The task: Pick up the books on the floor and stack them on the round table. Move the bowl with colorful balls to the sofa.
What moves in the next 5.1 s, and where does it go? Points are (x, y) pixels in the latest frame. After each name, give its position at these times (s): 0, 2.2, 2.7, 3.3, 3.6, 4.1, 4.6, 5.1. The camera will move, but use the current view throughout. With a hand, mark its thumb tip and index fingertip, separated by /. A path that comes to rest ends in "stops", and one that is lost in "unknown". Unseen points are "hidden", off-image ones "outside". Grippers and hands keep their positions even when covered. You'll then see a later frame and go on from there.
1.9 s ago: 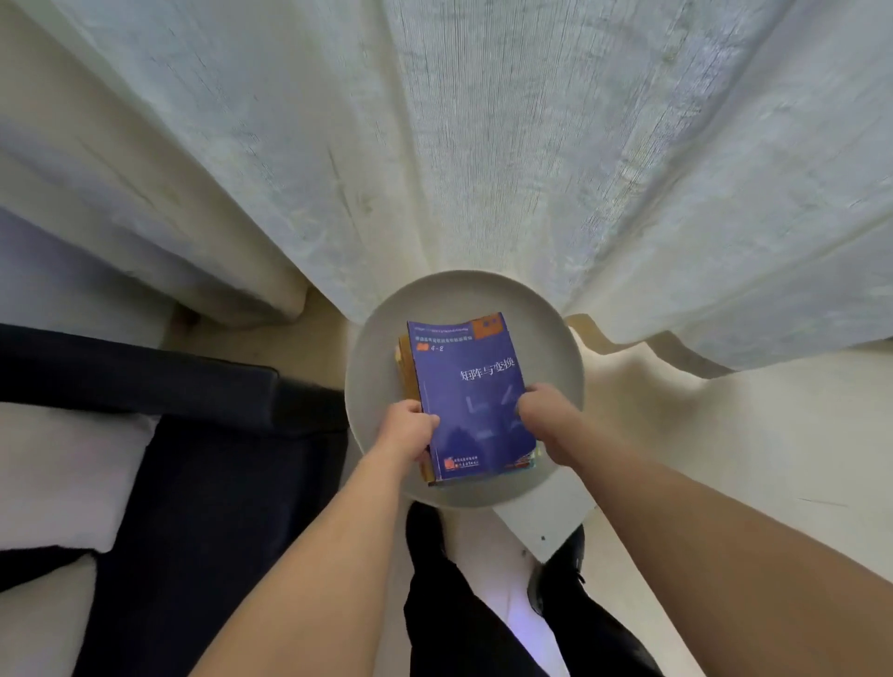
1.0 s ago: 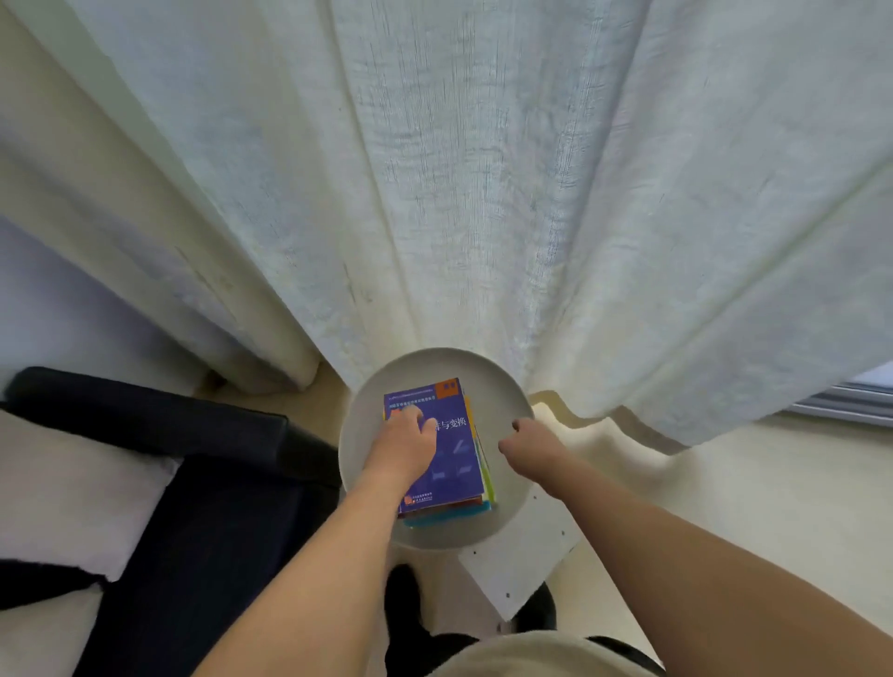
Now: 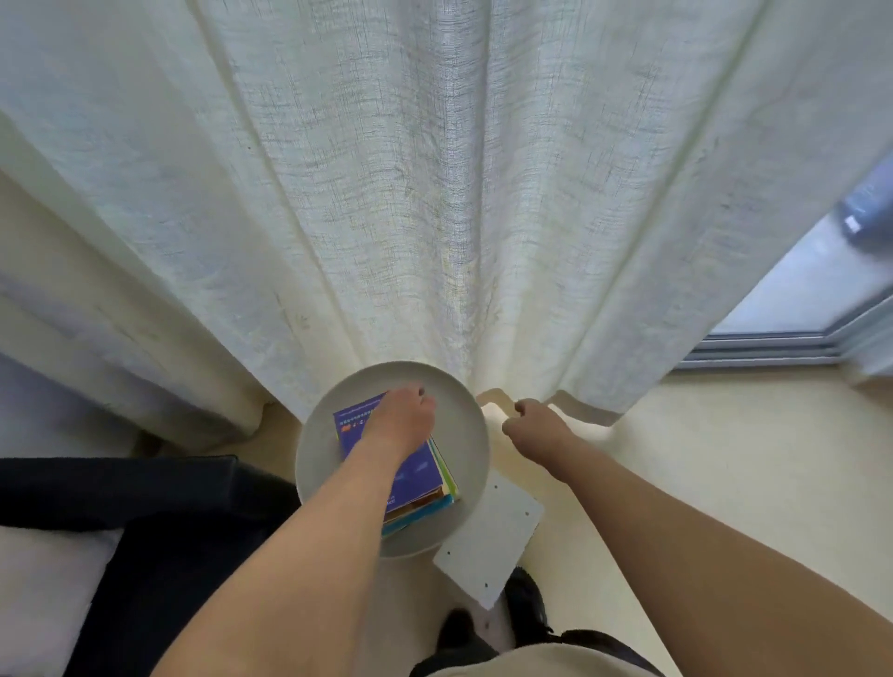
left hand: (427, 394)/(424, 406) outside outside outside outside outside outside outside
right hand: (513, 424)/(520, 404) outside outside outside outside outside outside outside

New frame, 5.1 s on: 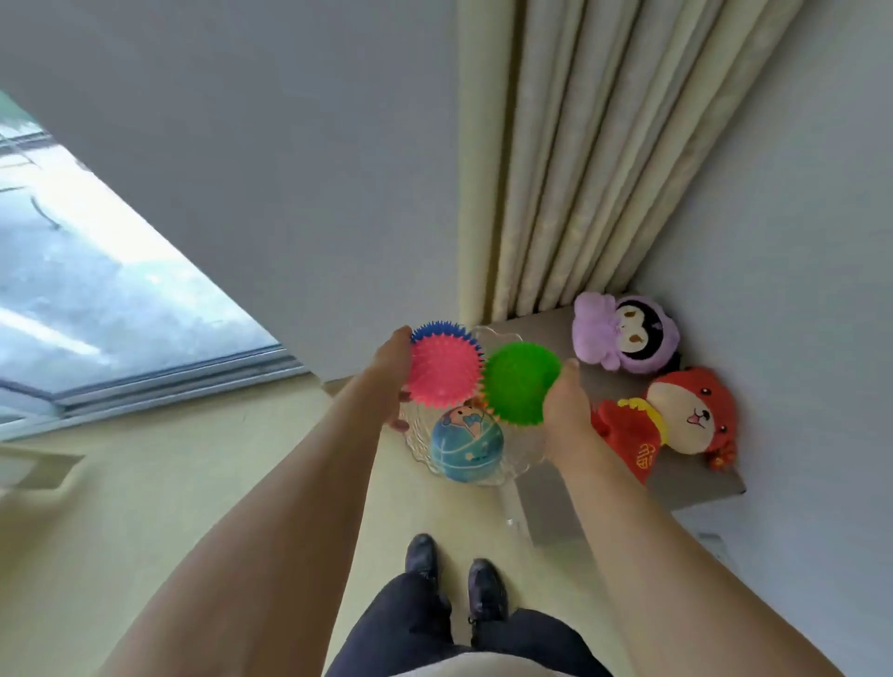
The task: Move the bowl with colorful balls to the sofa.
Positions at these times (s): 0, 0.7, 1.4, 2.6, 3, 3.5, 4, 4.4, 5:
clear bowl with colorful balls: (477, 402) outside outside hidden hidden hidden hidden hidden hidden
left hand: (413, 335)/(418, 358) outside outside unknown
right hand: (575, 350)/(543, 376) outside outside unknown

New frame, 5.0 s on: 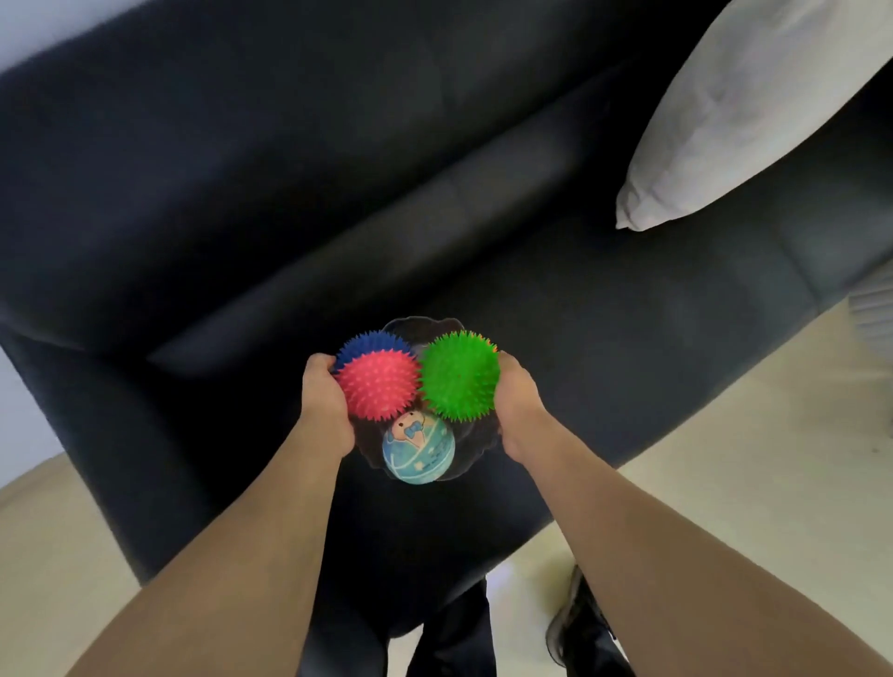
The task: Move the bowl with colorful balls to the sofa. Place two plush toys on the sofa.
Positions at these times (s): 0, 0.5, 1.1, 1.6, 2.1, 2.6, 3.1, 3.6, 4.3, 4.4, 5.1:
clear bowl with colorful balls: (420, 399) (372, 407) (379, 389) stops
left hand: (341, 357)/(365, 371) (290, 368)/(303, 377) (675, 302)/(604, 256) unknown
right hand: (488, 353)/(473, 367) (429, 364)/(427, 375) outside/(827, 405) unknown

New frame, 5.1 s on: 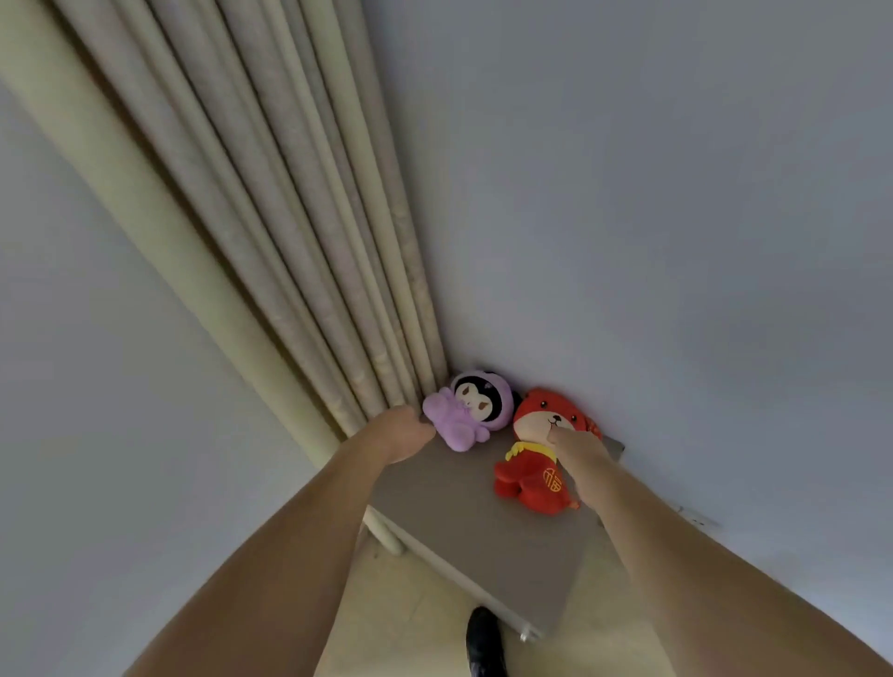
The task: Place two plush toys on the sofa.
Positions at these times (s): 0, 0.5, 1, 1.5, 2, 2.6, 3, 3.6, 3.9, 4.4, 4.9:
purple plush toy: (469, 408) (472, 408) (457, 408) (461, 414) (423, 491) outside hidden hidden hidden hidden hidden
red plush dog: (546, 449) (544, 445) (532, 439) (531, 431) (538, 458) outside hidden hidden hidden hidden hidden
left hand: (429, 428)/(414, 439) (476, 420)/(457, 396) (472, 420)/(440, 390) (473, 433)/(447, 402) (468, 499)/(409, 500) outside unknown
right hand: (556, 440)/(567, 447) (517, 446)/(529, 466) (501, 434)/(524, 458) (502, 440)/(501, 459) (516, 473)/(527, 480) outside unknown

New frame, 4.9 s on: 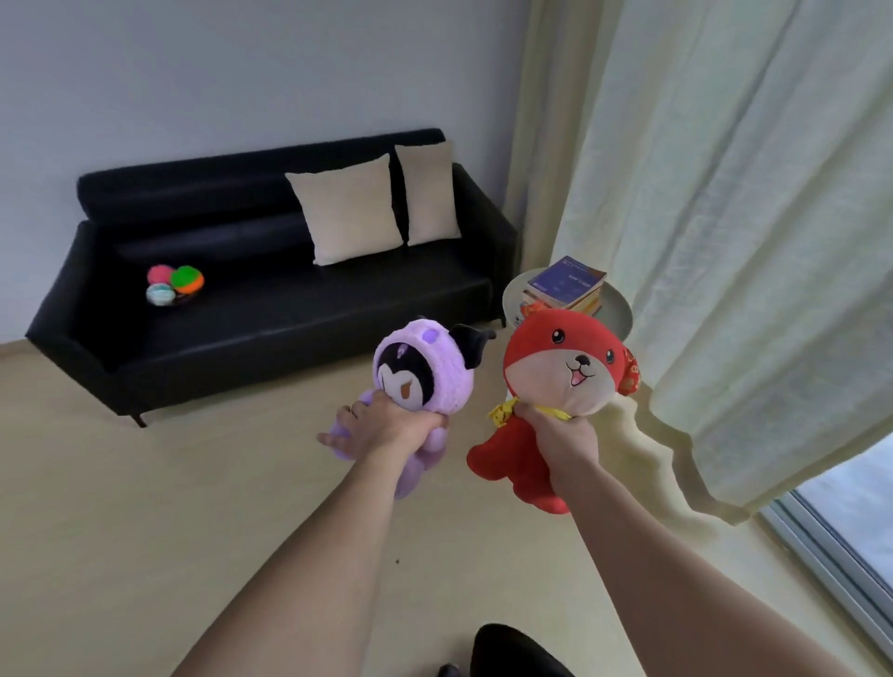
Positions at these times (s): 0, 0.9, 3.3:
purple plush toy: (413, 396) (223, 246) (240, 259)
red plush dog: (551, 406) (314, 239) (287, 243)
left hand: (436, 437)/(413, 432) (243, 258)/(217, 266) (253, 259)/(228, 269)
right hand: (517, 403)/(537, 417) (289, 238)/(314, 248) (273, 246)/(292, 246)

